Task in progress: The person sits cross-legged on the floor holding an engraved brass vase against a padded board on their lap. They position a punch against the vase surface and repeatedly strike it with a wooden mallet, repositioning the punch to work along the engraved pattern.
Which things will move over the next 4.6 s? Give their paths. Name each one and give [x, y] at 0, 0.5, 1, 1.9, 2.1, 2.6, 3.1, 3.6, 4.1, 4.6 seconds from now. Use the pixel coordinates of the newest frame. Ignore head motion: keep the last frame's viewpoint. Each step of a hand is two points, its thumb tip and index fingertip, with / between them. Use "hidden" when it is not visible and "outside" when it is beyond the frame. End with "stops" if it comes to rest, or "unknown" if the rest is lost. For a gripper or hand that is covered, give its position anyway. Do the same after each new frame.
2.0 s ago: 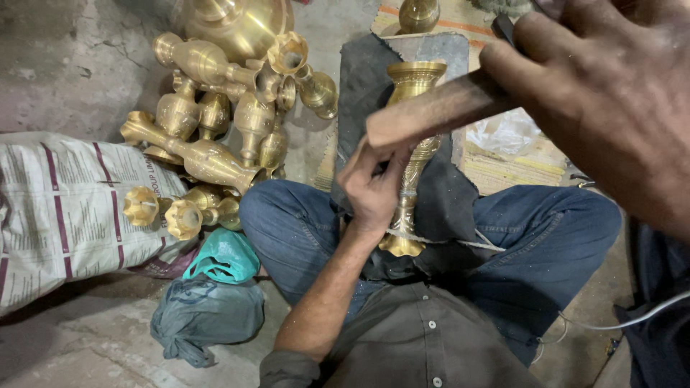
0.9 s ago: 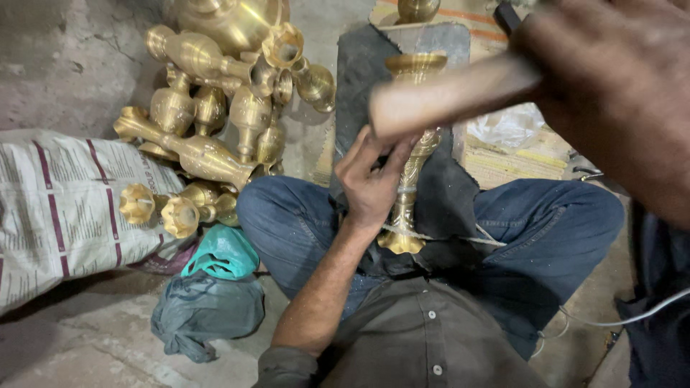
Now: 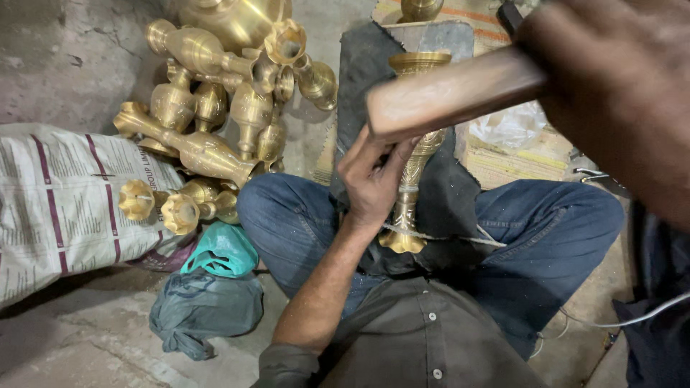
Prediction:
wooden mallet: [466, 92] [467, 81] [477, 76] [506, 56] [498, 65] [476, 96] [493, 84] [473, 100] [484, 88] [527, 51]
metal punch: [395, 138] [389, 152] [390, 148] [401, 132] [403, 131] hidden hidden hidden hidden [418, 128]
left hand: [416, 138]/[404, 127] [418, 138]/[408, 124] [419, 139]/[407, 118] [418, 143]/[406, 122] [418, 140]/[407, 124] [419, 141]/[410, 124] [413, 144]/[405, 128] [419, 142]/[414, 127] [420, 144]/[416, 122] [417, 143]/[417, 120]
right hand: [524, 81]/[523, 55] [525, 75]/[522, 41] [532, 77]/[537, 51] [507, 81]/[517, 51] [540, 81]/[530, 52] [527, 86]/[533, 62] [538, 87]/[531, 63] [536, 90]/[538, 56] [527, 82]/[533, 52] [518, 89]/[526, 49]

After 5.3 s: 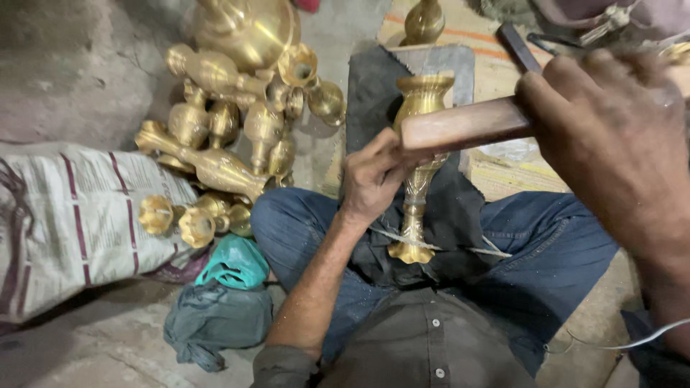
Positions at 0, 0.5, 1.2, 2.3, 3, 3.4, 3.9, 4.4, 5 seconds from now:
wooden mallet: [483, 123] [525, 130] [629, 116] [530, 131] [546, 128] [525, 131] [609, 111] [605, 112] [546, 125]
metal punch: [438, 139] [450, 134] [450, 138] [451, 137] [454, 132] [450, 136] [456, 133] [458, 131] [460, 129]
left hand: [416, 158]/[420, 141] [439, 155]/[451, 119] [435, 161]/[453, 132] [442, 157]/[458, 124] [440, 154]/[458, 122] [442, 155]/[456, 123] [441, 152]/[459, 121] [442, 152]/[460, 121] [445, 151]/[465, 118]
right hand: [525, 117]/[545, 84] [510, 149]/[536, 136] [540, 126]/[566, 126] [547, 142]/[576, 129] [545, 135]/[568, 120] [549, 146]/[560, 126] [567, 133]/[575, 128] [564, 121]/[576, 124] [555, 136]/[574, 123]

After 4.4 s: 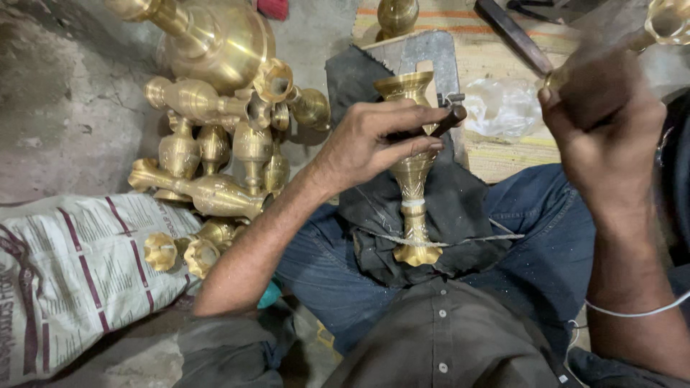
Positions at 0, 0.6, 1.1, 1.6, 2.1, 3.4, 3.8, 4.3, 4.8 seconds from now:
wooden mallet: [598, 81] [537, 102] [573, 89] [594, 75] [573, 85] [577, 84] [523, 105] [543, 93] [598, 62]
right hand: [556, 96]/[569, 98] [548, 111]/[567, 95] [546, 102]/[569, 100] [556, 115]/[575, 101] [551, 104]/[574, 94] [558, 108]/[576, 95] [551, 121]/[568, 103] [543, 112]/[568, 94] [535, 113]/[554, 93]

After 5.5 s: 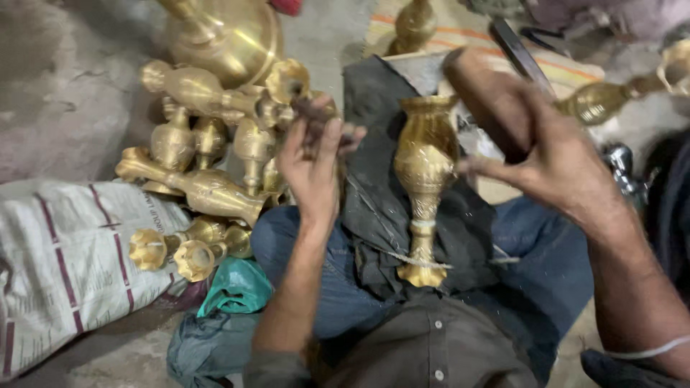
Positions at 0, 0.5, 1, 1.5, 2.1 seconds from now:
wooden mallet: [494, 102] [451, 119] [494, 79] [626, 68] [524, 98]
metal punch: [321, 121] [341, 157] [462, 113] [465, 116] [465, 120]
left hand: [343, 132]/[337, 106] [365, 170]/[357, 143] [461, 143]/[456, 106] [457, 145]/[457, 113] [461, 144]/[461, 112]
right hand: [466, 170]/[497, 83] [439, 189]/[451, 91] [474, 138]/[499, 97] [557, 82]/[564, 82] [537, 111]/[555, 112]

